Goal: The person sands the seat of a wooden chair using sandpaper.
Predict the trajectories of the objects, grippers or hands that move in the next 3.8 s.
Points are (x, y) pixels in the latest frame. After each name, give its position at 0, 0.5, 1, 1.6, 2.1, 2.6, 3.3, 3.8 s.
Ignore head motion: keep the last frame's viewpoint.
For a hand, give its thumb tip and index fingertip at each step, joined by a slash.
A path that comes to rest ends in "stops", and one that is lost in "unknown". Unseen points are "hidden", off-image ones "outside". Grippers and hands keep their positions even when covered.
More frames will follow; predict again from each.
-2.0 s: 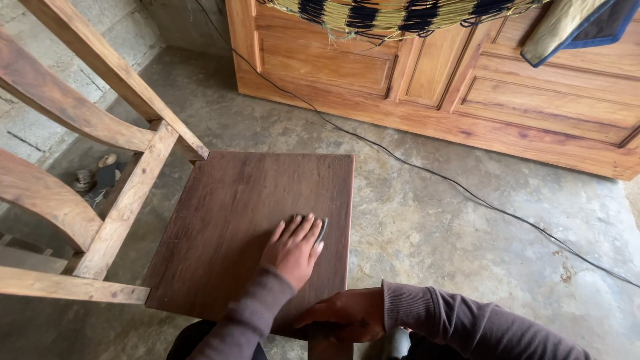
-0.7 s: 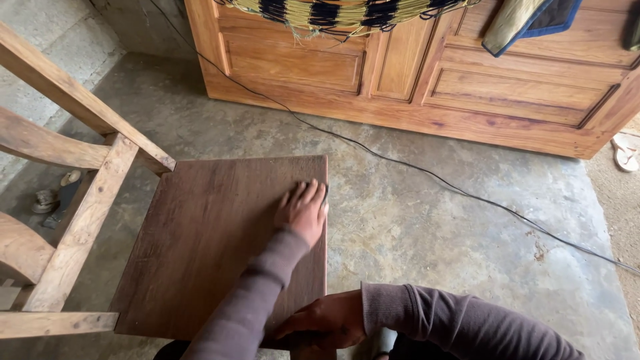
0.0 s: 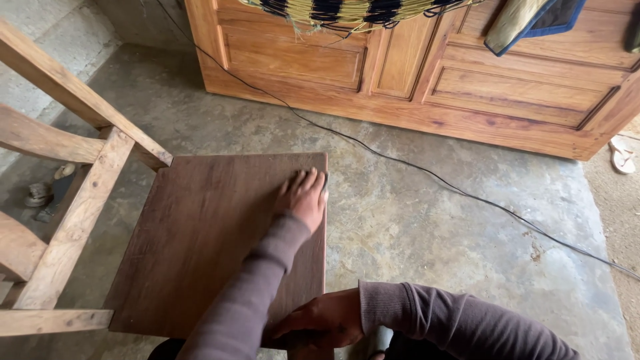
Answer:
folded gray sandpaper pad: (315, 181) (308, 159) (296, 229) (282, 220) (279, 163) (299, 217) (306, 251) (307, 233)
flat metal card scraper: (311, 352) (308, 353) (314, 354) (307, 358) (303, 357) (306, 358) outside outside
left hand: (326, 193)/(321, 173) (320, 169)/(314, 154) (303, 243)/(301, 221) (291, 233)/(287, 210) (292, 174)/(285, 158) (307, 232)/(304, 210) (311, 267)/(309, 241) (317, 249)/(312, 224)
right hand: (310, 356)/(272, 342) (306, 356)/(268, 342) (305, 356)/(261, 342) (319, 353)/(268, 342) (319, 352)/(267, 341) (322, 354)/(269, 343) outside outside

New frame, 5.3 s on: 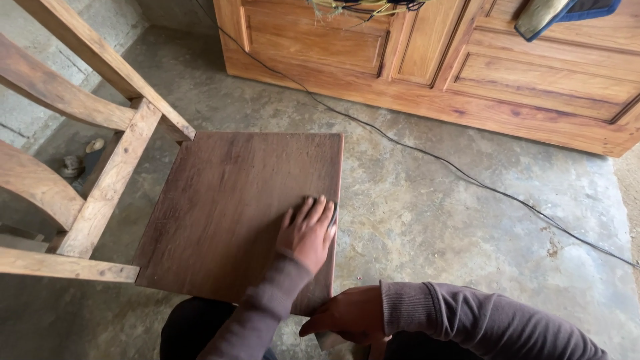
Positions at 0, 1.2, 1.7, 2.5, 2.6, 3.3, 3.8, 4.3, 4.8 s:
folded gray sandpaper pad: (323, 211) (320, 224) (297, 291) (283, 283) (292, 248) (281, 273) (271, 262) (260, 221) (253, 272)
left hand: (333, 228)/(329, 204) (330, 240)/(326, 215) (304, 313)/(305, 282) (295, 304)/(293, 273) (298, 264)/(296, 241) (288, 292)/(286, 264) (278, 281)/(277, 253) (270, 237)/(266, 215) (263, 289)/(259, 260)
right hand: (348, 349)/(300, 335) outside/(302, 339) outside/(307, 339) outside/(304, 337) (345, 356)/(304, 336) outside/(305, 338) outside/(304, 333) (347, 336)/(306, 324) (339, 331)/(303, 322)

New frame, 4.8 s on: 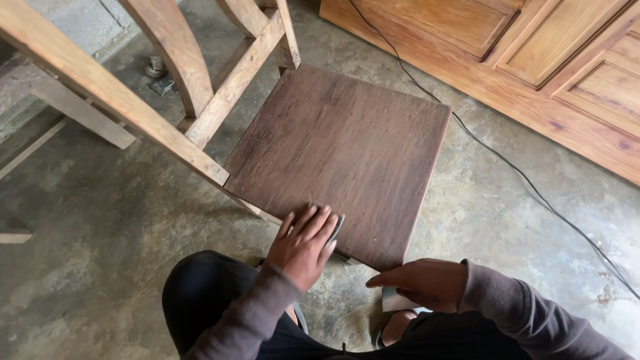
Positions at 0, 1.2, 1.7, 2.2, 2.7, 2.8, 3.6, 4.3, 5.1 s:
folded gray sandpaper pad: (327, 223) (341, 239) (341, 239) (334, 245) (326, 240) (328, 237) (317, 233) (326, 202) (315, 225)
left hand: (334, 241)/(334, 214) (349, 264)/(348, 233) (349, 264)/(348, 233) (342, 268)/(342, 237) (336, 261)/(336, 231) (336, 255)/(335, 227) (327, 253)/(327, 225) (333, 222)/(333, 197) (325, 244)/(325, 217)

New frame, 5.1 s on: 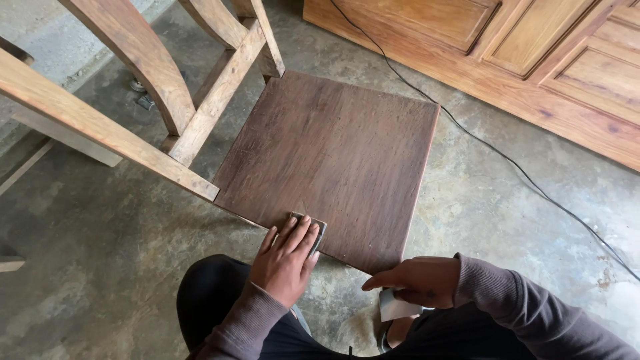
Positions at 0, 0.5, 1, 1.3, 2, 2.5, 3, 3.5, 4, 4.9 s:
folded gray sandpaper pad: (307, 231) (310, 221) (309, 212) (307, 210) (308, 191) (311, 193) (308, 202) (304, 213) (297, 225) (294, 216)
left hand: (318, 250)/(317, 222) (317, 241)/(316, 214) (316, 233)/(315, 207) (315, 227)/(314, 203) (316, 210)/(315, 188) (319, 208)/(318, 185) (317, 216)/(317, 194) (314, 228)/(314, 203) (305, 244)/(306, 217) (302, 240)/(301, 211)

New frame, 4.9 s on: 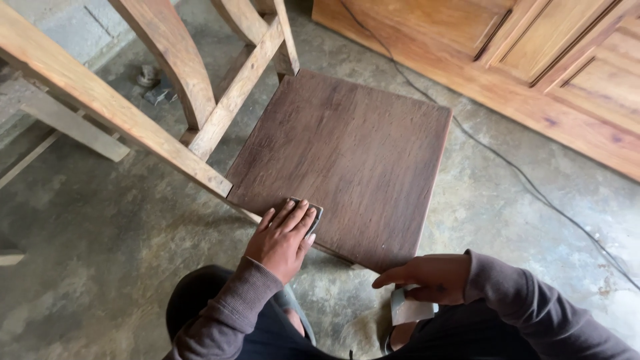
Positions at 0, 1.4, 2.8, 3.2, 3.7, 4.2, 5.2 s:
folded gray sandpaper pad: (304, 215) (300, 235) (318, 197) (319, 199) (324, 177) (333, 169) (321, 194)
left hand: (312, 238)/(311, 210) (310, 257)/(309, 225) (326, 212)/(326, 189) (328, 217)/(326, 192) (334, 193)/(331, 169) (342, 186)/(339, 163) (332, 210)/(330, 185)

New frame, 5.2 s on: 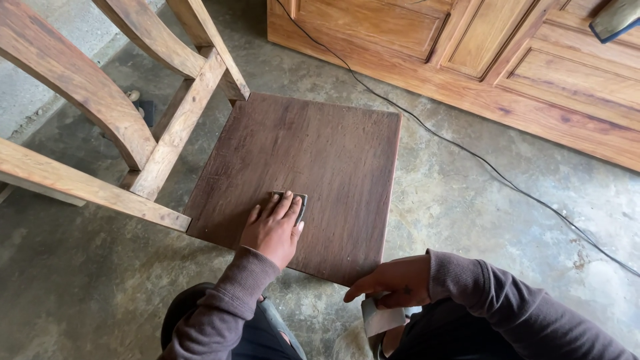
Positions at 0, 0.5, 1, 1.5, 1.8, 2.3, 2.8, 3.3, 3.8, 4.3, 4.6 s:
folded gray sandpaper pad: (289, 206) (292, 194) (293, 178) (297, 176) (290, 200) (297, 180) (279, 183) (274, 188) (278, 189) (296, 174) (296, 199)
flat metal card scraper: (383, 318) (383, 318) (382, 318) (380, 317) (380, 317) (377, 325) (312, 241) (175, 244) (147, 241) (157, 269) (160, 255)
left hand: (301, 221)/(298, 196) (302, 206)/(298, 184) (306, 192)/(301, 169) (306, 189)/(303, 168) (301, 216)/(299, 191) (313, 195)/(304, 167) (314, 255)/(311, 239) (172, 245)/(171, 249) (143, 243)/(150, 236) (155, 271)/(161, 268) (161, 257)/(168, 247)
right hand: (381, 307)/(345, 302) (381, 307)/(345, 302) (380, 308)/(344, 301) (378, 307)/(343, 300) (377, 307)/(343, 301) (375, 313)/(340, 307) (324, 247)/(320, 237) (289, 227)/(283, 189) (292, 209)/(280, 182) (309, 194)/(293, 169) (298, 226)/(293, 190)

